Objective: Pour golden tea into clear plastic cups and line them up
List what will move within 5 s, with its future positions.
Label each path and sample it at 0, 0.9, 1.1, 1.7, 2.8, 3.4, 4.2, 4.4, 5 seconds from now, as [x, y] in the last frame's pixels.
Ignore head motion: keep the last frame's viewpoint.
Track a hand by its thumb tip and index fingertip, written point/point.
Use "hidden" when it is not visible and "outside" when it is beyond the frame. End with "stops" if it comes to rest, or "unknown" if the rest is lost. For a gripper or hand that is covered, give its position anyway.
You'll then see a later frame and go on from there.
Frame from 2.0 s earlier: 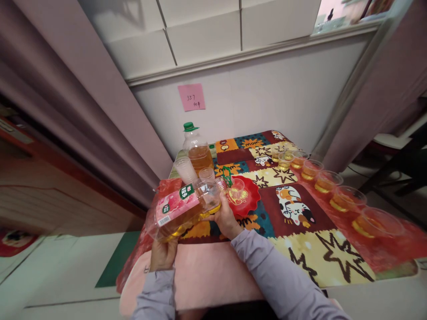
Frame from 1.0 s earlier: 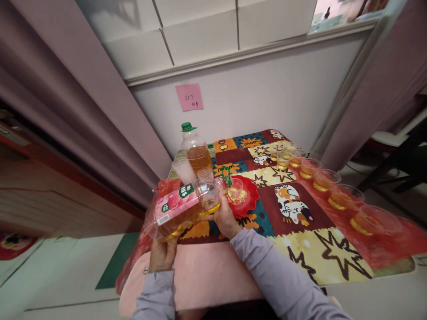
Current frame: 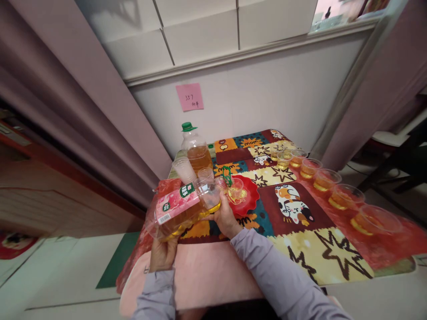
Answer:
right hand: [220, 190]/[205, 190] [220, 190]/[204, 190] [220, 189]/[205, 190] [220, 189]/[204, 190] [219, 190]/[204, 191] [219, 189]/[205, 189] [219, 190]/[205, 189] [220, 190]/[205, 189] [218, 192]/[216, 184]

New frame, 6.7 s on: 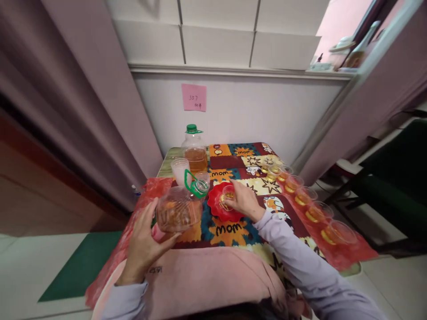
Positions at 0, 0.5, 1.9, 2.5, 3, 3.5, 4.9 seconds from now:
clear plastic cup: [228, 196] [229, 196] [282, 178] [284, 184] stops
clear plastic cup: hidden [204, 182] [204, 182] [204, 182] [204, 181] [203, 180] [231, 197]
left hand: [179, 228]/[157, 199] [175, 228]/[154, 199] [174, 226]/[152, 200] [175, 229]/[152, 202] [176, 232]/[153, 204] [175, 232]/[151, 205] [183, 229]/[165, 198]
right hand: [227, 199]/[230, 181] [227, 196]/[230, 184] [278, 182]/[283, 172] [243, 179]/[243, 175] unknown

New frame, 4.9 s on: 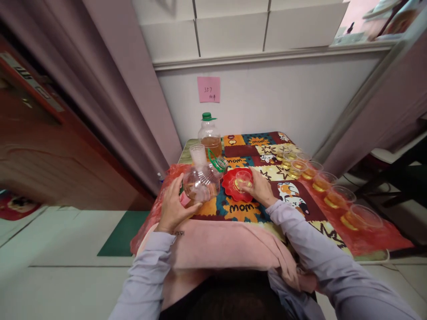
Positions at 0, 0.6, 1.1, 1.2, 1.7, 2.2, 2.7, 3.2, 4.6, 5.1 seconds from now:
left hand: [199, 201]/[183, 175] [200, 201]/[187, 174] [201, 200]/[187, 174] [203, 200]/[189, 174] [159, 195]/[161, 187] [176, 196]/[174, 191] [178, 197]/[175, 189] [176, 197]/[178, 190] [172, 196]/[173, 191] [173, 197]/[173, 191]
right hand: [243, 185]/[248, 167] [229, 187]/[235, 170] [211, 196]/[215, 169] [212, 196]/[216, 169] [216, 192]/[220, 169] [217, 191]/[223, 171] [216, 191]/[224, 172] [219, 190]/[225, 173] [218, 188]/[221, 176] [219, 186]/[220, 175]

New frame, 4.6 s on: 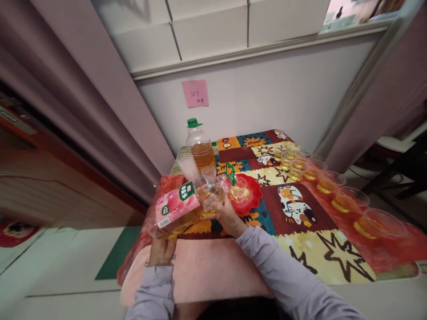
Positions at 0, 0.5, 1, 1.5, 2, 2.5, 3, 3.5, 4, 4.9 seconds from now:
right hand: [209, 204]/[214, 186] [210, 202]/[213, 186] [211, 201]/[213, 186] [212, 199]/[212, 185] [213, 198]/[213, 186] [213, 198]/[213, 184] stops

